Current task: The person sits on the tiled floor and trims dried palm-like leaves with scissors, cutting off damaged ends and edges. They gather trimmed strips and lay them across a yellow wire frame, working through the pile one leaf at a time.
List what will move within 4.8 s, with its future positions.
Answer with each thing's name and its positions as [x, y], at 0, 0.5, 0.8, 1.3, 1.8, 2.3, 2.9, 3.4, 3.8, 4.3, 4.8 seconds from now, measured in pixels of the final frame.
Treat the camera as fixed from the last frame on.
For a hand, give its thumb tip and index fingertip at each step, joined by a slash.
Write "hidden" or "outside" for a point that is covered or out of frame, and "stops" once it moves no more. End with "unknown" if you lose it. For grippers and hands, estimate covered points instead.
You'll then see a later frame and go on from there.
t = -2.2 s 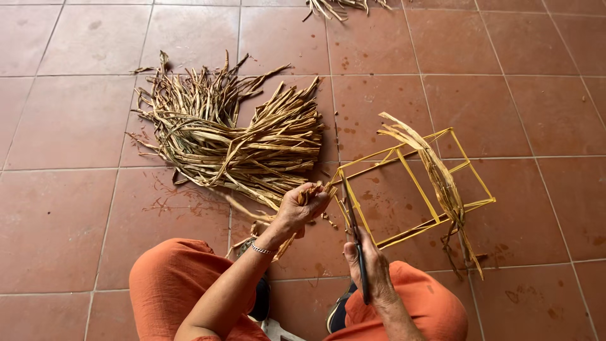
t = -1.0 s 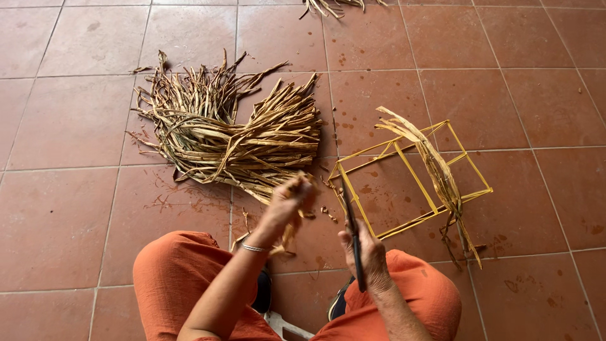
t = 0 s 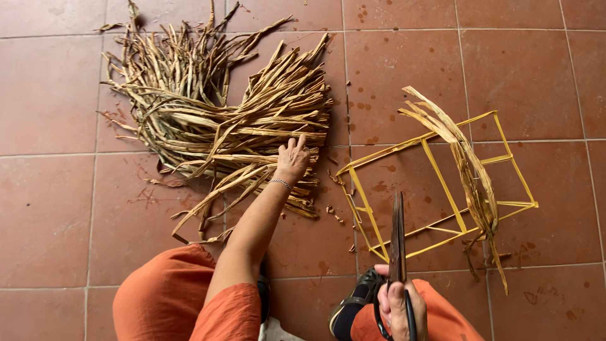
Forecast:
black-handled metal scissors: [398, 268] [402, 262] [381, 231] [354, 204] [351, 208] stops
handful of long dried leaves: [248, 176] [255, 177] [273, 185] [297, 187] [302, 195] [303, 199] [304, 197] [308, 198] stops
left hand: [305, 157]/[304, 156] [321, 161]/[319, 159] [324, 175]/[321, 160] [331, 164]/[336, 165] [331, 172]/[331, 179] [333, 175]/[330, 186] [325, 168]/[326, 175] [328, 170]/[327, 184] [338, 178]/[337, 187] [340, 181]/[337, 194] [330, 174]/[334, 179]
right hand: [393, 288]/[382, 270] [402, 283]/[384, 268] [372, 242]/[368, 231] [340, 215]/[356, 191] [341, 218]/[355, 197] [340, 224]/[355, 191] [337, 225]/[354, 192] [340, 221]/[356, 199] [345, 218]/[358, 200] [344, 217]/[360, 191] [341, 222]/[352, 189]

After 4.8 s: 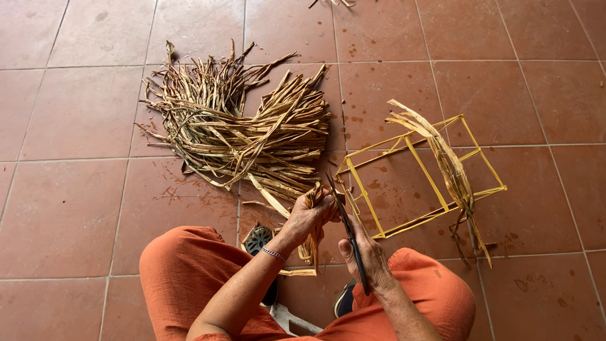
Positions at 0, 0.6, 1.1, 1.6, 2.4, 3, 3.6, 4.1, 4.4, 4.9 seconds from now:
black-handled metal scissors: [349, 231] [348, 233] [350, 230] [373, 213] [364, 272] [362, 225] [380, 181] [349, 214] [359, 211] [354, 218]
handful of long dried leaves: [308, 222] [310, 226] [311, 225] [310, 250] [268, 214] [281, 215] [289, 240] [300, 189] [300, 194] [310, 215]
left hand: [330, 196]/[334, 201] [331, 199]/[332, 210] [335, 202]/[335, 215] [346, 223]/[347, 229] [273, 169]/[268, 162] [296, 187]/[294, 174] [328, 234]/[340, 216] [291, 139]/[298, 127] [302, 152]/[306, 146] [334, 186]/[332, 183]
right hand: [341, 240]/[351, 211] [339, 244]/[354, 219] [342, 241]/[355, 215] [366, 218]/[367, 205] [360, 277]/[360, 276] [353, 231]/[349, 230] [356, 184]/[353, 180] [334, 240]/[336, 222] [346, 220]/[347, 208] [339, 224]/[355, 198]

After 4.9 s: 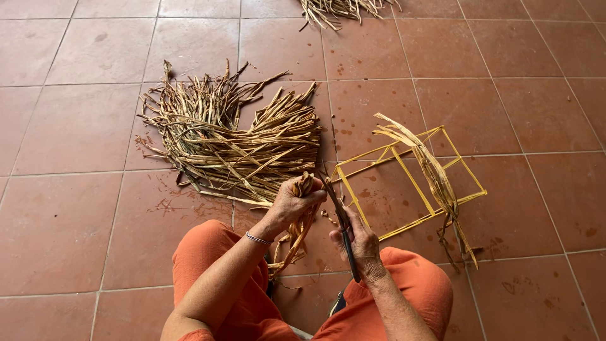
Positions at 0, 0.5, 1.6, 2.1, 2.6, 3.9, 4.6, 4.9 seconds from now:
black-handled metal scissors: [344, 225] [344, 224] [339, 225] [339, 226] [356, 208] [348, 205] [352, 190] [410, 185]
handful of long dried leaves: [301, 223] [307, 226] [305, 231] [308, 232] [305, 231] [311, 228] [324, 230] [347, 218]
left hand: [324, 195]/[322, 192] [323, 194]/[327, 194] [322, 198]/[322, 199] [324, 199]/[324, 201] [319, 193]/[320, 193] [325, 190]/[327, 188] [339, 198]/[335, 168] [329, 199]/[326, 179]
right hand: [329, 231]/[343, 206] [333, 230]/[343, 209] [327, 234]/[339, 207] [330, 233]/[338, 214] [346, 213]/[342, 205] [327, 223]/[339, 201] [328, 217]/[343, 197] [370, 200]/[386, 184]

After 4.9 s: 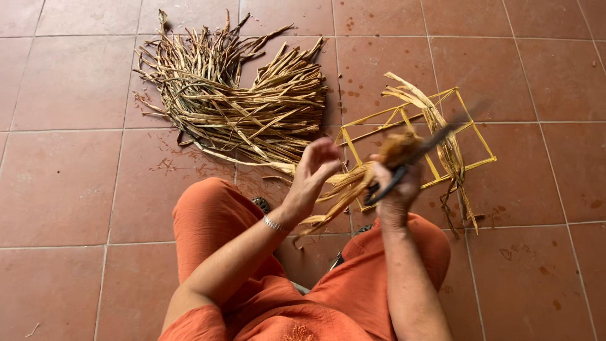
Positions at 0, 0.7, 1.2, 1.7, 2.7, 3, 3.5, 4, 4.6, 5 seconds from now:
black-handled metal scissors: [421, 152] [551, 240] [572, 285] [562, 271] [402, 237] [378, 222] [405, 202] [384, 194] [371, 187] [370, 185]
handful of long dried leaves: [352, 185] [391, 205] [395, 205] [378, 203] [333, 166] [329, 141] [302, 130] [282, 137] [289, 143] [295, 147]
left hand: [335, 164]/[332, 143] [336, 159]/[340, 158] [325, 128]/[331, 134] [298, 92]/[303, 97] [336, 97]/[339, 102] [338, 90]/[338, 96] [324, 99]/[324, 108] [304, 104]/[305, 111] [312, 119]/[311, 129] [321, 132]/[316, 142]
right hand: [378, 166]/[396, 150] [515, 247]/[531, 234] [604, 291]/outside [520, 276]/[539, 268] [390, 244]/[384, 235] [371, 251]/[373, 220] [414, 232]/[397, 190] [374, 225]/[393, 187] [360, 188]/[368, 168] [363, 194]/[360, 185]

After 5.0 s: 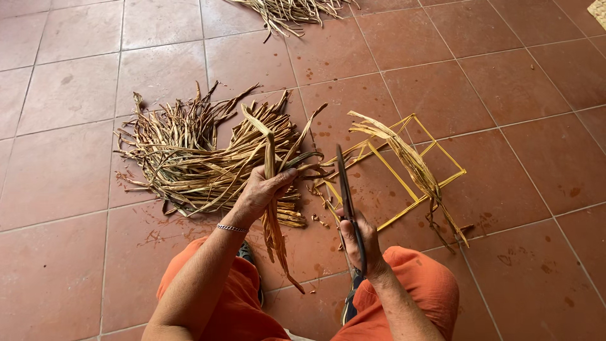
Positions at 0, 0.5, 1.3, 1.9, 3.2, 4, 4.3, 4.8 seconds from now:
black-handled metal scissors: [349, 210] [341, 224] [333, 218] [344, 215] [347, 215] [353, 211] [331, 220] [314, 220]
handful of long dried leaves: [271, 189] [247, 186] [231, 195] [224, 195] [216, 195] [217, 197] [221, 201] [245, 218]
left hand: [292, 171]/[290, 181] [258, 162]/[258, 168] [242, 184]/[242, 184] [238, 181]/[244, 174] [227, 198]/[234, 186] [231, 196]/[240, 191] [227, 208]/[236, 199] [247, 235]/[254, 228]
right hand: [344, 220]/[341, 213] [356, 227]/[326, 231] [356, 221]/[318, 218] [359, 221]/[330, 213] [355, 218]/[335, 212] [356, 218]/[343, 210] [319, 224]/[327, 211] [300, 235]/[320, 204]

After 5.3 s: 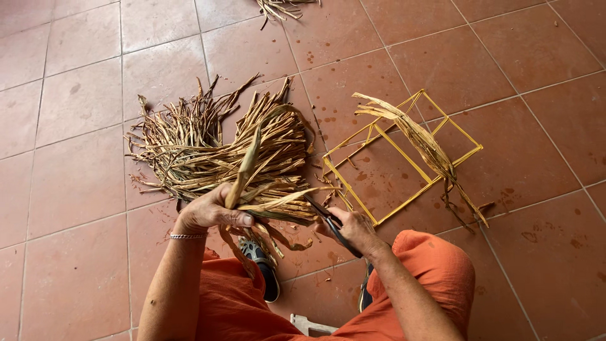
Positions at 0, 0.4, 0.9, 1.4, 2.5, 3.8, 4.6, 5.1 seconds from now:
black-handled metal scissors: [330, 221] [346, 193] [338, 180] [345, 185] [335, 223] [531, 264] [510, 295] [500, 288]
handful of long dried leaves: [241, 207] [216, 196] [231, 236] [207, 218] [194, 182] [413, 124] [388, 148] [381, 155]
left hand: [248, 220]/[247, 217] [223, 213]/[234, 201] [228, 265]/[247, 244] [211, 238]/[222, 223] [196, 183]/[201, 171] [418, 127]/[448, 112] [366, 172]/[405, 136] [376, 146]/[380, 140]
right hand: [318, 227]/[324, 215] [346, 198]/[337, 199] [366, 174]/[322, 184] [346, 188]/[334, 190] [323, 235]/[344, 228] [535, 279]/[500, 255] [508, 319]/[479, 287] [491, 305]/[473, 280]

